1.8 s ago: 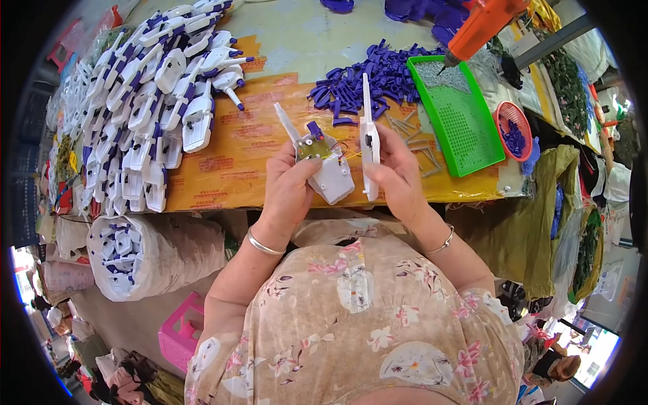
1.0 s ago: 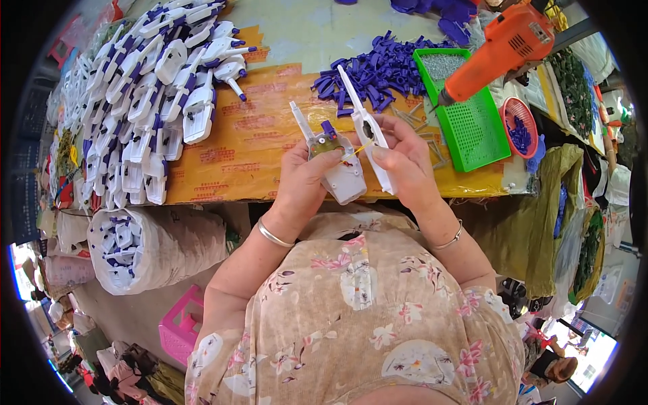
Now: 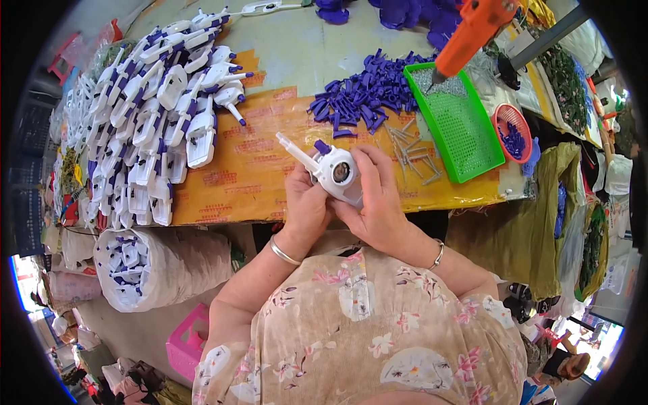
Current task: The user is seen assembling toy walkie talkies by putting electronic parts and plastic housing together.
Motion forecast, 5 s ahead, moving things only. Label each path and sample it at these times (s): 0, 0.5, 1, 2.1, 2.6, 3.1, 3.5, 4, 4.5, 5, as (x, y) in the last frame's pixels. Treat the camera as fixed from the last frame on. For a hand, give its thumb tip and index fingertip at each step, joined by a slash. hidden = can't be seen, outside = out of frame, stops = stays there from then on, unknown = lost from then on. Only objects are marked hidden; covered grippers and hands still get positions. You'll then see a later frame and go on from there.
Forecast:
white back housing with circuit board: (326, 178) (328, 182) (335, 181) (347, 159) (340, 164) (331, 163) (329, 165) (328, 168) (331, 172) (331, 182)
white front housing with speaker: (341, 175) (343, 177) (349, 176) (368, 154) (361, 160) (355, 164) (352, 165) (349, 167) (355, 169) (351, 173)
small purple side button: hidden hidden hidden (327, 190) (326, 182) (328, 181) (325, 176) (321, 174) (325, 176) (323, 188)
left hand: (336, 174)/(330, 149) (328, 180)/(326, 145) (320, 181)/(332, 147) (314, 193)/(318, 187) (317, 184)/(327, 171) (323, 181)/(323, 164) (326, 177)/(325, 164) (328, 180)/(317, 165) (331, 183)/(325, 162) (337, 198)/(338, 157)
right hand: (338, 199)/(358, 150) (339, 205)/(359, 152) (345, 202)/(361, 152) (358, 181)/(368, 137) (353, 189)/(362, 144) (349, 191)/(362, 144) (347, 192)/(361, 143) (345, 194)/(361, 145) (348, 198)/(365, 148) (355, 203)/(358, 154)

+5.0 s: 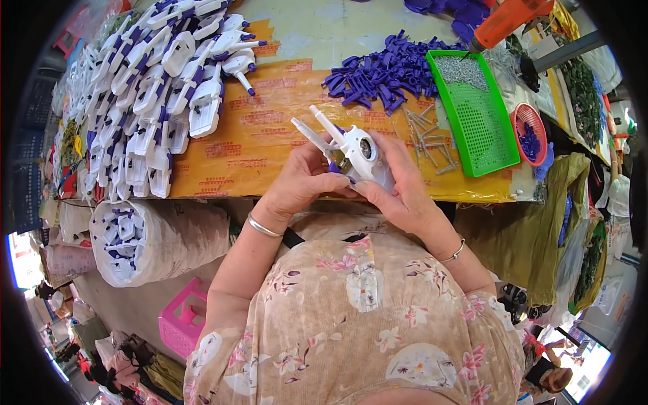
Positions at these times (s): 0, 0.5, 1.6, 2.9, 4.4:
white back housing with circuit board: (342, 162) (350, 172) (353, 168) (353, 171) (363, 168)
white front housing with speaker: (364, 155) (361, 160) (351, 156) (362, 167) (367, 163)
left hand: (349, 179)/(352, 136) (346, 183)/(349, 141) (344, 170)/(343, 144) (347, 186)/(353, 165) (365, 105)/(369, 107)
right hand: (366, 186)/(374, 135) (363, 187)/(374, 137) (372, 176)/(387, 133) (356, 187)/(361, 159) (510, 119)/(511, 113)

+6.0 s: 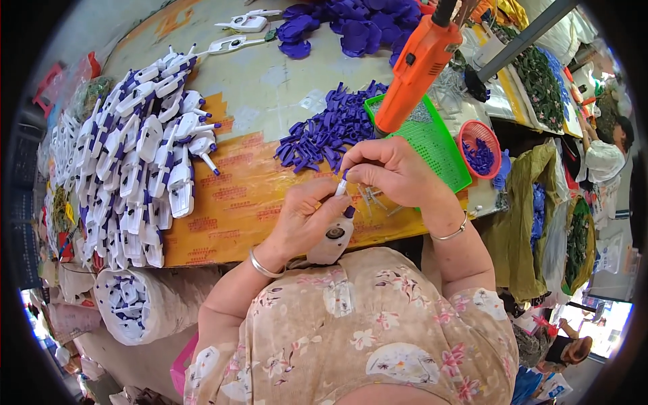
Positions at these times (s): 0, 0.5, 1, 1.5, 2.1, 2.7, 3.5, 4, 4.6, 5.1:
white back housing with circuit board: (328, 241) (328, 247) (304, 217) (310, 231) (281, 197) (296, 208) (282, 196) (278, 198) (279, 217) (289, 192)
white front housing with speaker: (333, 237) (333, 242) (301, 207) (306, 222) (262, 180) (289, 193) (277, 187) (274, 204) (276, 223) (285, 198)
purple antenna cap: (346, 174) (341, 185) (271, 153) (276, 174) (212, 158) (256, 149) (235, 170) (207, 220) (207, 241) (238, 183)
purple oval face cover: (296, 49) (296, 49) (296, 49) (297, 52) (273, 166) (288, 188) (281, 197) (277, 214) (283, 233) (291, 210)
left hand: (346, 201)/(346, 203) (345, 203)/(345, 206) (275, 162)/(285, 165) (291, 206)/(312, 205) (265, 187)/(261, 159) (304, 197)/(298, 164) (293, 199)/(276, 165) (293, 230)/(272, 184) (296, 241)/(285, 207) (304, 222)/(283, 166)
right hand: (352, 174)/(346, 175) (344, 183)/(341, 186) (293, 134)/(294, 118) (311, 67)/(308, 61) (305, 172)/(301, 161) (303, 201)/(296, 158) (298, 214)/(292, 175) (303, 218)/(298, 194) (295, 244)/(289, 211) (296, 220)/(293, 186)

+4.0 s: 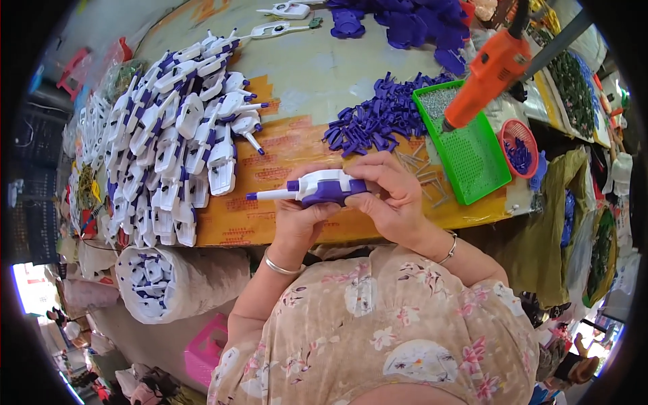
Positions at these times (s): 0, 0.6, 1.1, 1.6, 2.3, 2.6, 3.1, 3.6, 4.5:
white back housing with circuit board: (329, 178) (331, 197) (340, 174) (353, 164) (358, 167) (362, 167) (349, 169) (345, 190) hidden
white front housing with speaker: (324, 184) (327, 203) (336, 179) (358, 168) (362, 171) (366, 170) (355, 174) (350, 174) hidden
purple antenna cap: (252, 196) (253, 216) (288, 161) (398, 111) (409, 125) (411, 119) (403, 121) hidden hidden
purple oval face cover: (332, 192) (341, 210) (346, 189) (358, 181) (360, 182) (363, 180) (354, 181) (343, 180) hidden
left hand: (342, 212)/(323, 165) (345, 223)/(336, 188) (352, 205)/(334, 148) (357, 203)/(349, 184) (361, 200)/(349, 181) (361, 202)/(354, 184) (350, 203)/(341, 175) (348, 201)/(354, 187) (128, 103)/(130, 90)
right hand: (353, 201)/(350, 176) (347, 225)/(344, 190) (346, 202)/(346, 167) (377, 163)/(363, 150) (373, 172)/(368, 149) (377, 172)/(372, 150) (371, 176)/(364, 147) (362, 171)/(364, 171) (355, 182)/(352, 177)

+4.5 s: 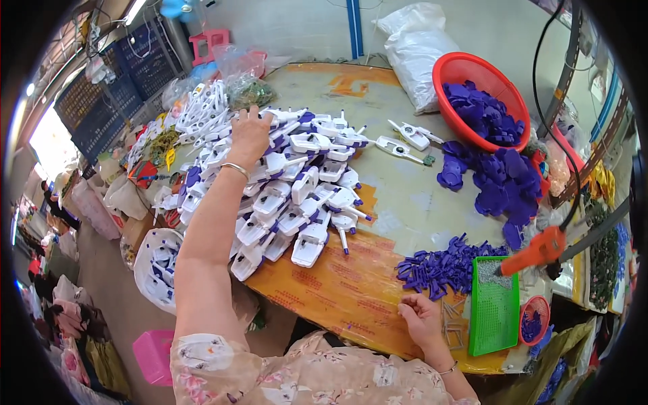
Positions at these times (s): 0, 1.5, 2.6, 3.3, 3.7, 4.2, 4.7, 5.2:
white back housing shell: (414, 136) (433, 140) (452, 217) (401, 290) (343, 304) (342, 296) (361, 301) (373, 294)
white front housing with speaker: (393, 147) (393, 147) (393, 147) (393, 147) (393, 147) (399, 275) (403, 305) (418, 310)
left hand: (259, 128)/(267, 118) (415, 163)/(429, 147) (435, 222)/(449, 205) (365, 283)/(398, 261) (325, 297)/(349, 292) (349, 297)/(332, 270) (367, 279)/(343, 269) (368, 274)/(366, 251)
right hand: (402, 306)/(401, 302) (392, 321)/(392, 315) (387, 315)/(390, 309) (414, 306)/(414, 303) (408, 297)/(409, 286) (411, 296)/(407, 291) (420, 320)/(414, 315) (427, 319)/(429, 312)

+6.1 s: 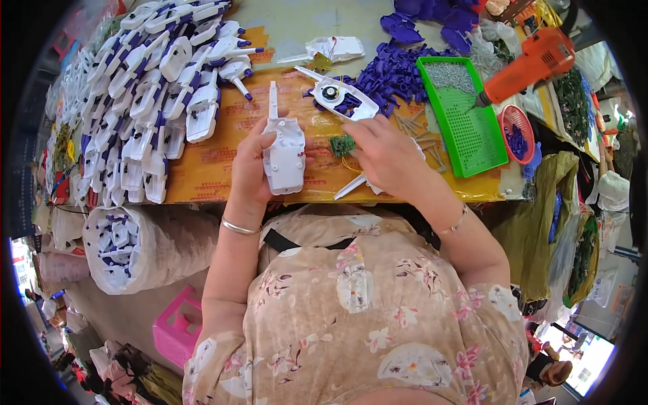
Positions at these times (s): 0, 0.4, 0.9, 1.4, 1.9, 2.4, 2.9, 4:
white back housing shell: (285, 155) (286, 151) (310, 124) (318, 137) (333, 150) (341, 167) (344, 173) (342, 174)
small green circuit board: (342, 146) (350, 152) (378, 148) (390, 131) (374, 138) (354, 151) (347, 152) (343, 148)
left hand: (270, 132)/(285, 111) (279, 136)/(288, 110) (308, 105)/(317, 82) (310, 111)/(326, 108) (334, 148)/(349, 121) (339, 171)/(352, 137) (338, 162)/(356, 143) (326, 159)/(352, 138)
right hand: (360, 151)/(351, 134) (355, 158)/(351, 147) (385, 140)/(376, 133) (394, 135)/(385, 128) (382, 128)/(373, 127) (363, 146)/(366, 141) (362, 150)/(368, 148) (356, 149)/(367, 145)

